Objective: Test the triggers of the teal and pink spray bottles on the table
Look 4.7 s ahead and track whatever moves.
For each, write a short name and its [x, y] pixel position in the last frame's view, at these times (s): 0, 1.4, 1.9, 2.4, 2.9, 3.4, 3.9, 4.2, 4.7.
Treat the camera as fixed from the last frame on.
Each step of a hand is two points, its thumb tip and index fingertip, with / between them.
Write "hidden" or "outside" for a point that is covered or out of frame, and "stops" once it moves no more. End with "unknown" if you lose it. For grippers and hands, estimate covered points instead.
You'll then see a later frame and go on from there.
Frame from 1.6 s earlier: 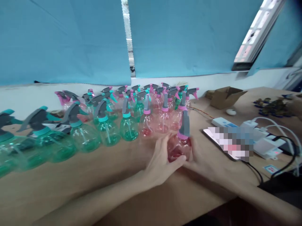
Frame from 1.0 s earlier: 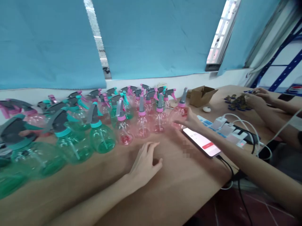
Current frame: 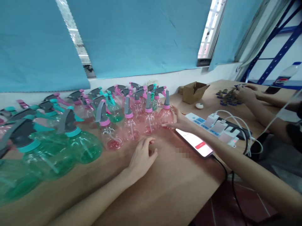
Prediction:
teal spray bottle: outside outside outside outside outside [63, 206] [82, 196] [63, 208] [59, 212]
left hand: [153, 150]/[156, 142] outside unknown
right hand: [165, 126]/[170, 105] outside unknown

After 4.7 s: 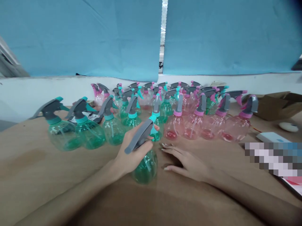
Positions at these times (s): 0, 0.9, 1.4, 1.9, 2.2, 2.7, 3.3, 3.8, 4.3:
left hand: [150, 141]/[157, 127] [150, 138]/[154, 129] [150, 138]/[152, 133] [149, 139]/[154, 130] [149, 140]/[154, 130] [148, 140]/[155, 130] [147, 140]/[149, 138] [149, 140]/[150, 137] [149, 140]/[152, 135]

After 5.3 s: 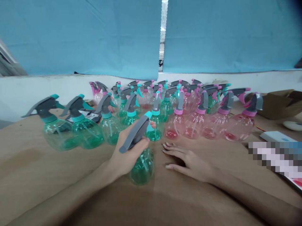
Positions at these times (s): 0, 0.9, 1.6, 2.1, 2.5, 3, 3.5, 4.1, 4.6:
left hand: [147, 137]/[153, 129] [147, 138]/[151, 131] [148, 137]/[153, 126] [148, 136]/[152, 124] [148, 137]/[152, 128] [144, 138]/[150, 136] [148, 135]/[150, 130] [149, 134]/[151, 121] [149, 135]/[151, 120]

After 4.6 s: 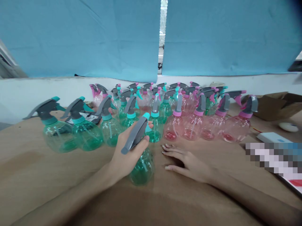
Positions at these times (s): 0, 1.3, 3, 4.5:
teal spray bottle: [141, 162] [140, 164] [112, 179] hidden
teal spray bottle: [58, 133] [58, 133] [58, 133] [56, 142]
left hand: [149, 136]/[151, 122] [145, 139]/[150, 140] [110, 177]/[111, 163] unknown

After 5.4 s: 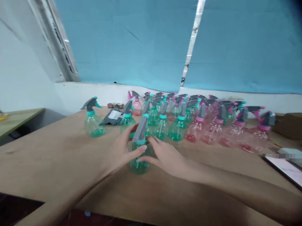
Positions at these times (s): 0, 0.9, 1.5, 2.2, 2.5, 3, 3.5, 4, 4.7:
teal spray bottle: [140, 153] [191, 139] [187, 134] stops
left hand: [144, 144]/[139, 124] [186, 129]/[189, 123] [183, 131]/[187, 123] [183, 129]/[185, 128] [181, 128]/[185, 123] [183, 129]/[184, 122] [183, 129]/[185, 122] [183, 132]/[186, 118] [181, 132]/[185, 125]
right hand: [139, 160]/[144, 144] [190, 155]/[185, 150] [184, 153]/[177, 147] stops

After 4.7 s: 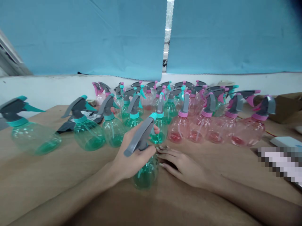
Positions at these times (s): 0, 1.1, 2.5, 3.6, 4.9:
left hand: [152, 145]/[158, 133] [153, 144]/[158, 124] [152, 143]/[155, 134] [153, 144]/[161, 120] [152, 144]/[157, 135]

